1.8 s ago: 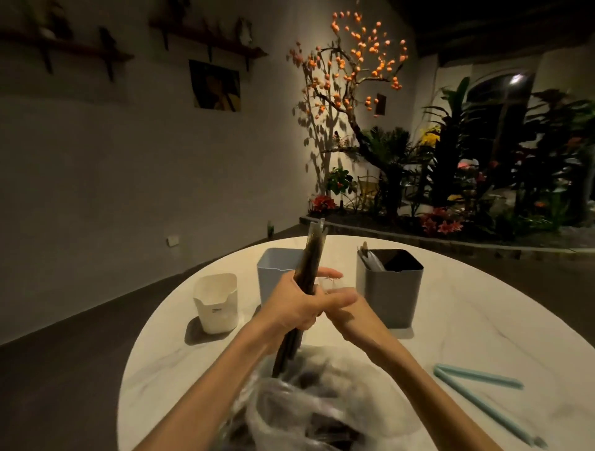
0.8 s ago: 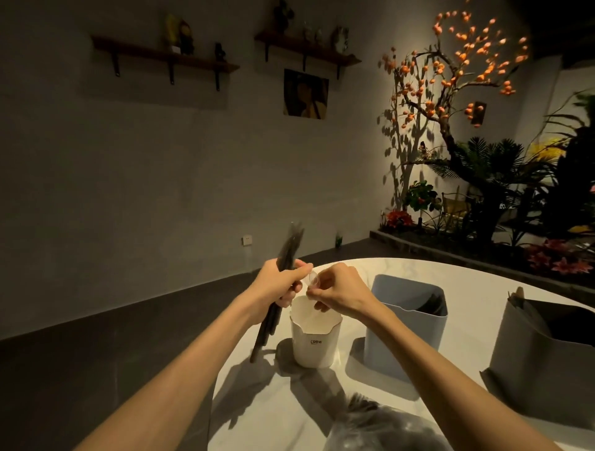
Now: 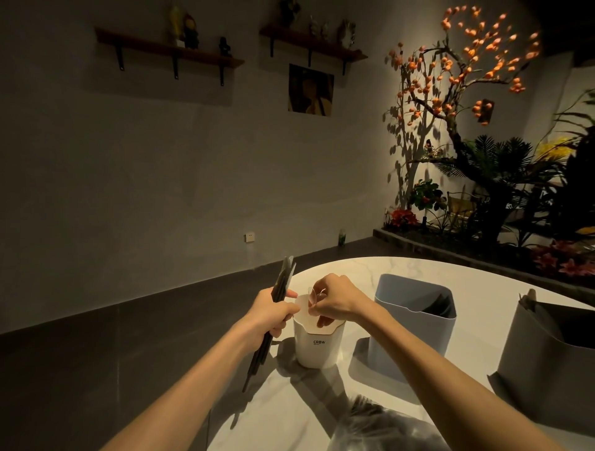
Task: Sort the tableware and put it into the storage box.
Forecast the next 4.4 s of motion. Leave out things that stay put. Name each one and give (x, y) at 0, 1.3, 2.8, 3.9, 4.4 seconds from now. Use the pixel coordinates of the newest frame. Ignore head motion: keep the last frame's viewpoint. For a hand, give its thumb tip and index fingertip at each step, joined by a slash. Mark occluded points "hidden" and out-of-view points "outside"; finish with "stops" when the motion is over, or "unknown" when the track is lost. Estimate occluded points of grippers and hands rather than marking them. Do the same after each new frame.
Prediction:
bundle of dark plastic knives: (271, 321) (458, 367) outside (572, 332) hidden
left hand: (298, 308)/(296, 297) (523, 322)/(518, 344) outside (560, 336)/(531, 319) (563, 341)/(558, 326)
right hand: (308, 305)/(310, 291) (489, 263)/(454, 272) outside (548, 283)/(549, 313) outside/(587, 309)

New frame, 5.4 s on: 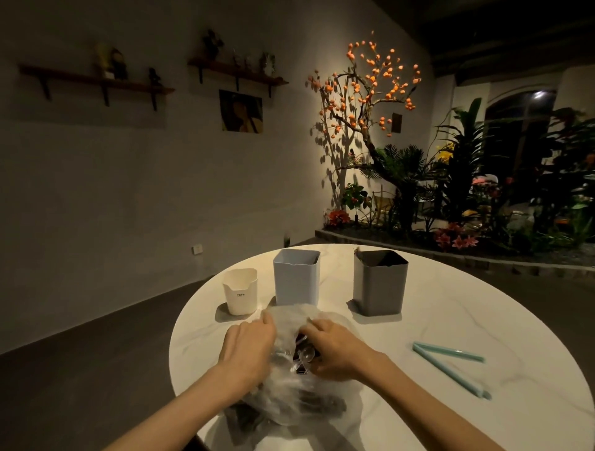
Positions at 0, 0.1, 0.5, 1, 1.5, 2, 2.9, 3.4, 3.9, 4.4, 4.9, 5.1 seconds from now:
translucent plastic bag of cutlery: (288, 377) (287, 371) (292, 369) (290, 374) (290, 374) (292, 373) (293, 377) (291, 374) (289, 361) (301, 362) (297, 355) (297, 355)
bundle of dark plastic knives: hidden hidden hidden hidden hidden (298, 342) (300, 342) (296, 339) (323, 288) (377, 242) (361, 279) (368, 291)
left hand: (261, 342)/(269, 304) (251, 336)/(265, 289) (280, 348)/(281, 290) (285, 343)/(276, 300) (272, 340)/(274, 290) (279, 341)/(284, 296) (292, 350)/(284, 295) (283, 345)/(281, 286) (283, 300)/(288, 270) (338, 307)/(342, 302) (374, 276)/(383, 289) (378, 288)/(387, 298)
right hand: (304, 361)/(298, 330) (307, 353)/(305, 322) (286, 354)/(281, 341) (285, 354)/(284, 328) (290, 357)/(302, 337) (312, 344)/(313, 341) (302, 349)/(296, 321) (298, 333)/(293, 322) (346, 268)/(338, 257) (389, 275)/(391, 280) (352, 306)/(361, 321) (358, 311)/(353, 323)

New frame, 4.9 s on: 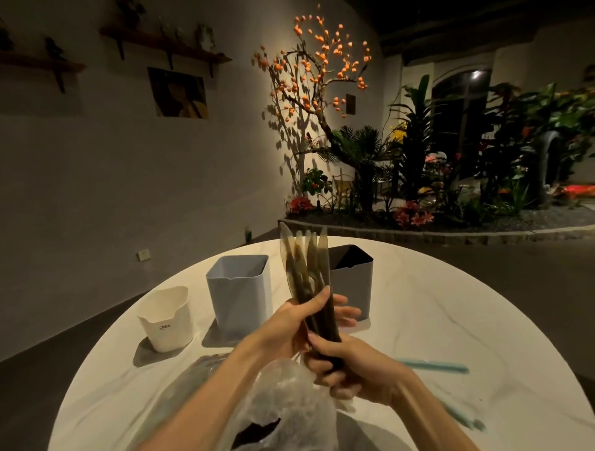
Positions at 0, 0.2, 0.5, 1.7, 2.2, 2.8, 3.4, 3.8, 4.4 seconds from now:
bundle of dark plastic knives: (314, 296) (326, 306) (327, 309) (374, 332) (405, 323) (388, 330) (393, 322) (348, 212) (330, 257)
small clear plastic spoon: hidden hidden hidden hidden (356, 429) (336, 310) (318, 308) (294, 246) (284, 240)
left hand: (330, 290)/(343, 303) (338, 302)/(350, 313) (334, 300)/(352, 302) (372, 310)/(370, 300) (377, 371)/(368, 365) (346, 320)/(353, 320) (339, 303)/(342, 306) (310, 247)/(312, 250) (289, 246)/(304, 250)
right hand: (303, 338)/(317, 355) (314, 338)/(310, 351) (331, 326)/(312, 335) (355, 307)/(345, 320) (380, 296)/(391, 330) (356, 306)/(363, 329) (363, 297)/(375, 323) (328, 192)/(335, 207) (315, 221)/(312, 228)

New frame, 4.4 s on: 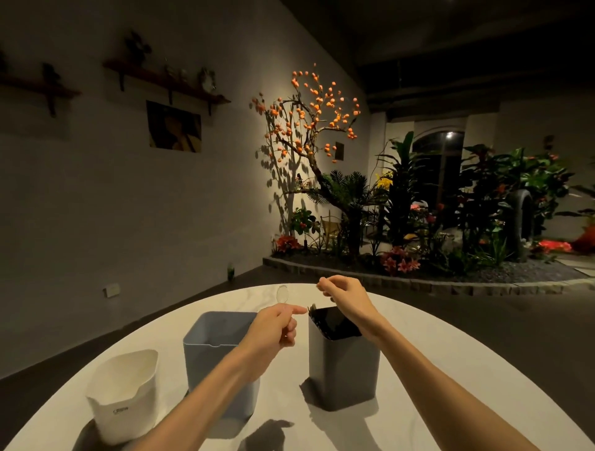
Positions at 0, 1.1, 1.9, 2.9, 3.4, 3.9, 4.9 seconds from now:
left hand: (288, 307)/(306, 312) (67, 388)/(81, 369) (171, 393)/(186, 385) outside outside outside outside/(169, 408)
right hand: (318, 277)/(314, 284) (139, 338)/(146, 342) (189, 397)/(200, 387) outside outside outside outside

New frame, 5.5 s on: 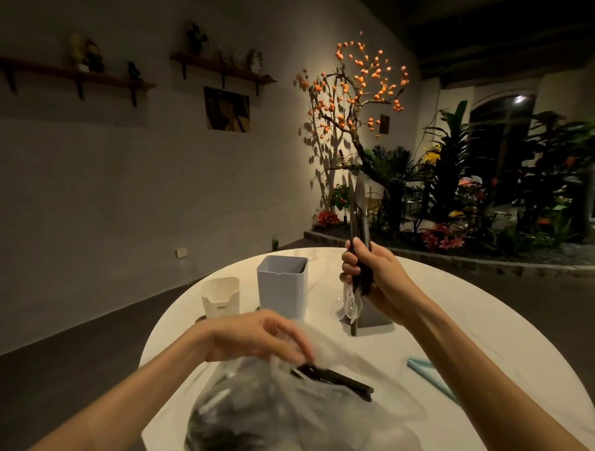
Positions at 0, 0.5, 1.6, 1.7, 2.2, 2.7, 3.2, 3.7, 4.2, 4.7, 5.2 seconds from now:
bundle of dark plastic knives: (360, 249) (363, 302) (375, 311) (376, 310) (385, 312) (431, 323) (418, 328) (424, 326) (443, 316) (411, 316) (447, 320)
few small clear plastic spoons: (350, 302) (356, 354) (350, 339) (349, 335) (359, 335) (357, 333) (355, 337) (369, 360) (360, 329) (358, 323) (354, 331)
pair of dark plastic knives: hidden hidden hidden hidden hidden (381, 324) (381, 324) (388, 329) (388, 307) hidden hidden
left hand: (303, 359)/(314, 354) (374, 338)/(373, 329) (367, 333)/(374, 348) (367, 332)/(373, 346) (370, 334)/(371, 346) (365, 337)/(368, 348) (363, 340)/(357, 328) (363, 350)/(359, 349) (370, 338)/(365, 344) (379, 326)/(385, 335) (371, 333)/(382, 347)
right hand: (352, 240)/(343, 248) (358, 296)/(350, 302) (380, 310)/(364, 311) (383, 310)/(365, 310) (371, 308)/(364, 318) (423, 314)/(417, 325) (402, 320)/(388, 332) (406, 320)/(398, 327) (418, 304)/(414, 314) (404, 308)/(390, 326) (435, 301)/(420, 309)

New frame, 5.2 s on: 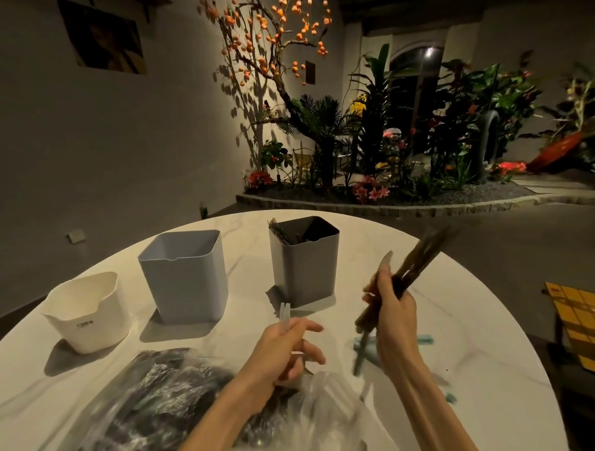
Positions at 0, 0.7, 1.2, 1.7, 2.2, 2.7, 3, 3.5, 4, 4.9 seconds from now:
bundle of dark plastic knives: (395, 286) (344, 312) (360, 309) (349, 237) (299, 212) (286, 226) hidden hidden hidden hidden
few small clear plastic spoons: (284, 321) (267, 311) (267, 312) (257, 280) (230, 227) (214, 225) (162, 233) (38, 254) hidden hidden
left hand: (306, 320)/(321, 333) (285, 308)/(303, 314) (286, 309)/(302, 316) (275, 280)/(293, 289) (256, 240)/(261, 246) (225, 235)/(244, 246) (161, 233)/(192, 247) (6, 220)/(40, 238) (102, 280)/(87, 289) (219, 319)/(224, 318)
right hand: (382, 267)/(364, 279) (313, 296)/(323, 328) (327, 291)/(327, 317) (307, 232)/(323, 257) (275, 185)/(281, 202) (231, 166)/(233, 180) (160, 198)/(175, 217) (74, 252)/(77, 265) (86, 281)/(89, 290) (219, 327)/(223, 332)

